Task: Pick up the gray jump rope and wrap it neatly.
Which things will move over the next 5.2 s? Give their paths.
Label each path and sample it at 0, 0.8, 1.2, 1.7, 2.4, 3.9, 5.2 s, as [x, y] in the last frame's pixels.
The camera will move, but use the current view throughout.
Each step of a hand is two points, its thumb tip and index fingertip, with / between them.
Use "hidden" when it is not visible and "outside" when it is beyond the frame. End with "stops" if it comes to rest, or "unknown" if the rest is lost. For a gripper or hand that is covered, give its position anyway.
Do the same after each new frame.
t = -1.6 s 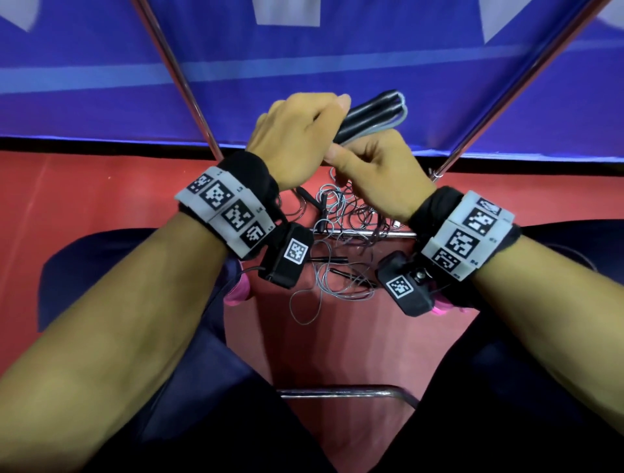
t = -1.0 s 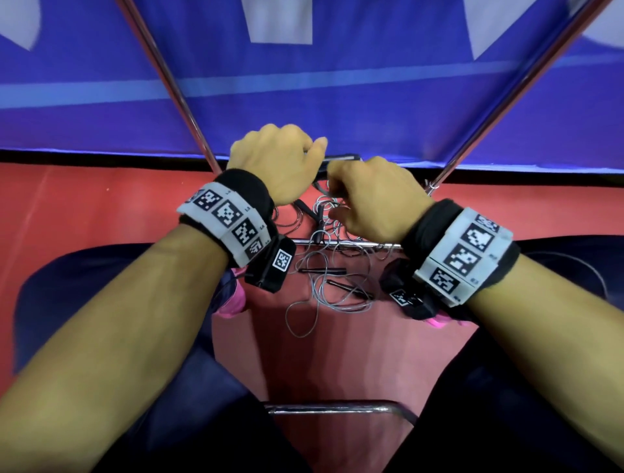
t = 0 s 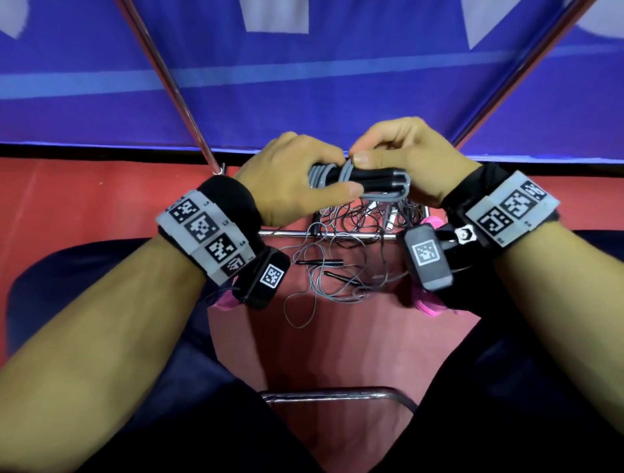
thick gray jump rope with black handles: [341, 179] [323, 137] [327, 149] [314, 132] [313, 130] [327, 130] [342, 196]
left hand: [362, 182]/[330, 190] [311, 128]/[310, 151] [321, 117]/[301, 155] [310, 98]/[335, 106] [310, 92]/[322, 111] [317, 120]/[316, 142] [371, 209]/[336, 200]
right hand: [346, 166]/[350, 162] [323, 151]/[319, 155] [312, 166]/[312, 167] [327, 136]/[324, 157] [324, 133]/[325, 153] [329, 127]/[338, 170] [347, 194]/[374, 180]

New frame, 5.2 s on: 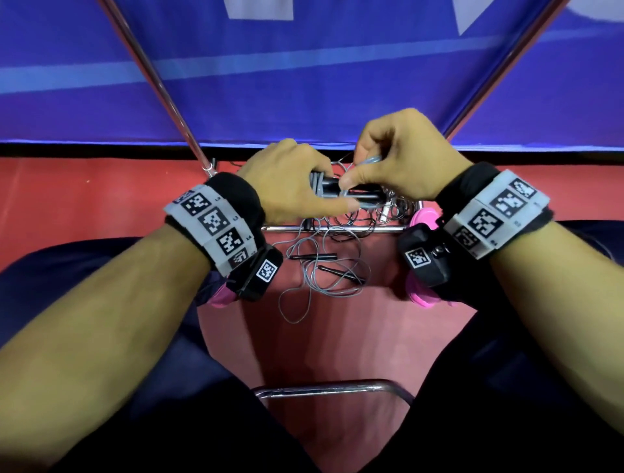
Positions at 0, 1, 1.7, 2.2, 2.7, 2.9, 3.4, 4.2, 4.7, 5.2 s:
thick gray jump rope with black handles: [330, 187] [313, 139] [306, 139] [308, 129] [304, 158] [307, 180] [321, 178] [298, 110] [300, 121] [315, 164]
left hand: [359, 200]/[324, 192] [315, 118]/[332, 106] [300, 114]/[299, 139] [308, 102]/[282, 141] [309, 131]/[290, 156] [318, 144]/[280, 175] [354, 192]/[332, 178] [304, 92]/[308, 94] [324, 103]/[302, 135] [311, 140]/[302, 169]
right hand: [335, 185]/[362, 170] [341, 126]/[349, 136] [305, 146]/[307, 177] [307, 137]/[328, 178] [328, 171]/[325, 164] [319, 181]/[335, 180] [338, 170]/[358, 156] [307, 121]/[331, 153] [301, 141]/[340, 168] [322, 186]/[322, 184]

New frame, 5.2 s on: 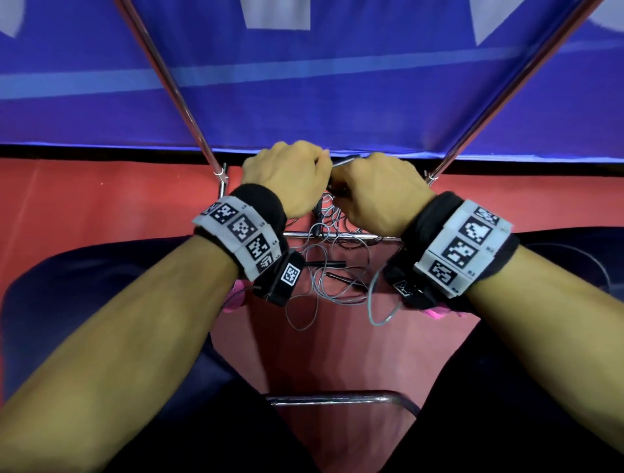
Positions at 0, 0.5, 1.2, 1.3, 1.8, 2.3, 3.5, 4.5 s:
thick gray jump rope with black handles: [330, 174] [333, 191] [339, 190] [333, 187] [320, 171] [333, 209] [327, 190] [318, 151]
left hand: [326, 149]/[316, 178] [325, 173]/[307, 196] [370, 200]/[340, 198] [360, 195]/[325, 198] [324, 169]/[295, 185] [350, 222]/[336, 208] [344, 191]/[308, 205] [333, 113]/[333, 124]
right hand: [336, 196]/[337, 194] [352, 207]/[348, 201] [357, 181]/[382, 181] [358, 176]/[375, 174] [381, 141]/[394, 131] [449, 58]/[444, 72] [367, 183]/[327, 163] [348, 146]/[340, 154]

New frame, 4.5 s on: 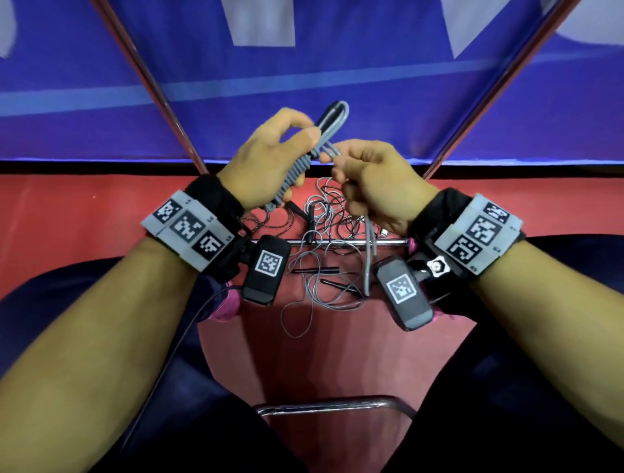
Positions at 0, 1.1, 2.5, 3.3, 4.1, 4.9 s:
thick gray jump rope with black handles: [304, 162] [318, 178] [320, 173] [324, 177] [327, 186] [321, 179]
left hand: [317, 126]/[318, 136] [316, 153]/[289, 189] [332, 138]/[330, 164] [329, 158]/[306, 187] [344, 181]/[333, 184] [320, 129]/[341, 164]
right hand: [333, 156]/[325, 164] [329, 197]/[337, 198] [349, 161]/[346, 163] [339, 182]/[362, 201] [348, 150]/[361, 171] [355, 128]/[345, 114]

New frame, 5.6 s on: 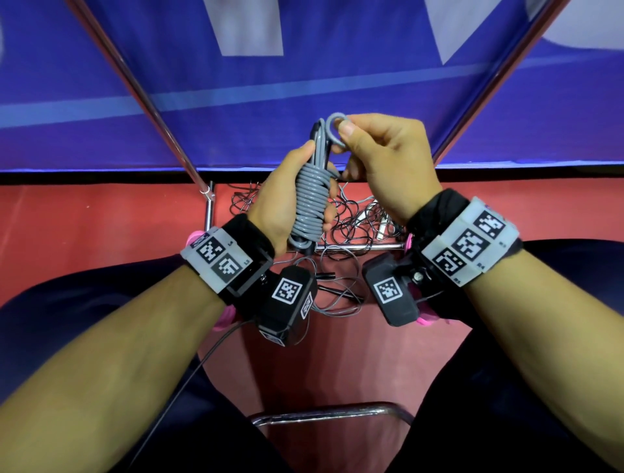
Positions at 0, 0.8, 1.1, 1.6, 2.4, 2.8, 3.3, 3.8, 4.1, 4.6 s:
thick gray jump rope with black handles: [312, 191] [303, 186] [308, 185] [307, 186] [309, 176] [307, 171] [305, 178] [306, 192] [324, 202] [313, 181]
left hand: [313, 142]/[336, 176] [308, 134]/[335, 165] [318, 136]/[342, 165] [331, 152]/[334, 166] [330, 175]/[308, 185] [314, 172]/[304, 172] [305, 195]/[297, 193] [334, 196]/[324, 202] [344, 189]/[323, 188] [309, 150]/[315, 146]
right hand: [343, 128]/[330, 136] [330, 157]/[318, 134] [339, 150]/[344, 141] [326, 152]/[335, 148] [314, 160]/[325, 182] [323, 163]/[318, 178] [305, 201]/[305, 220] [324, 156]/[347, 179] [325, 149]/[334, 162] [314, 142]/[305, 135]

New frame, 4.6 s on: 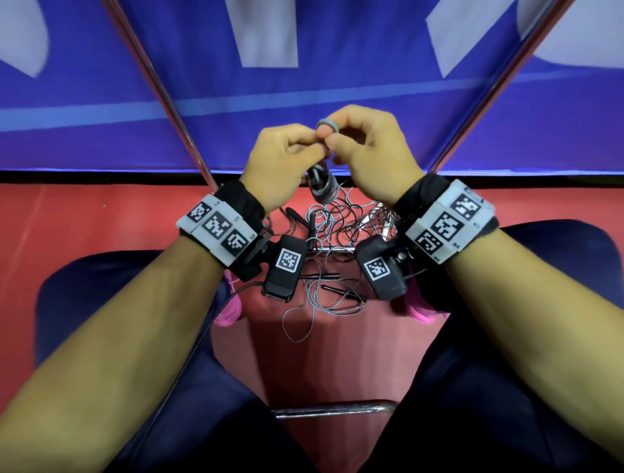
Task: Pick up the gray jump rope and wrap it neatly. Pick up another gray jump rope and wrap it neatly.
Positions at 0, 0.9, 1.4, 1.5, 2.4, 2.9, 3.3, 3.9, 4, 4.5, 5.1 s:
thick gray jump rope with black handles: [323, 181] outside outside hidden outside outside outside hidden hidden hidden hidden
thin gray jump rope with slim black handles: [327, 289] [327, 289] [327, 289] [327, 289] [327, 289] [327, 289] [327, 289] [327, 289] [327, 289] [327, 289] [327, 267]

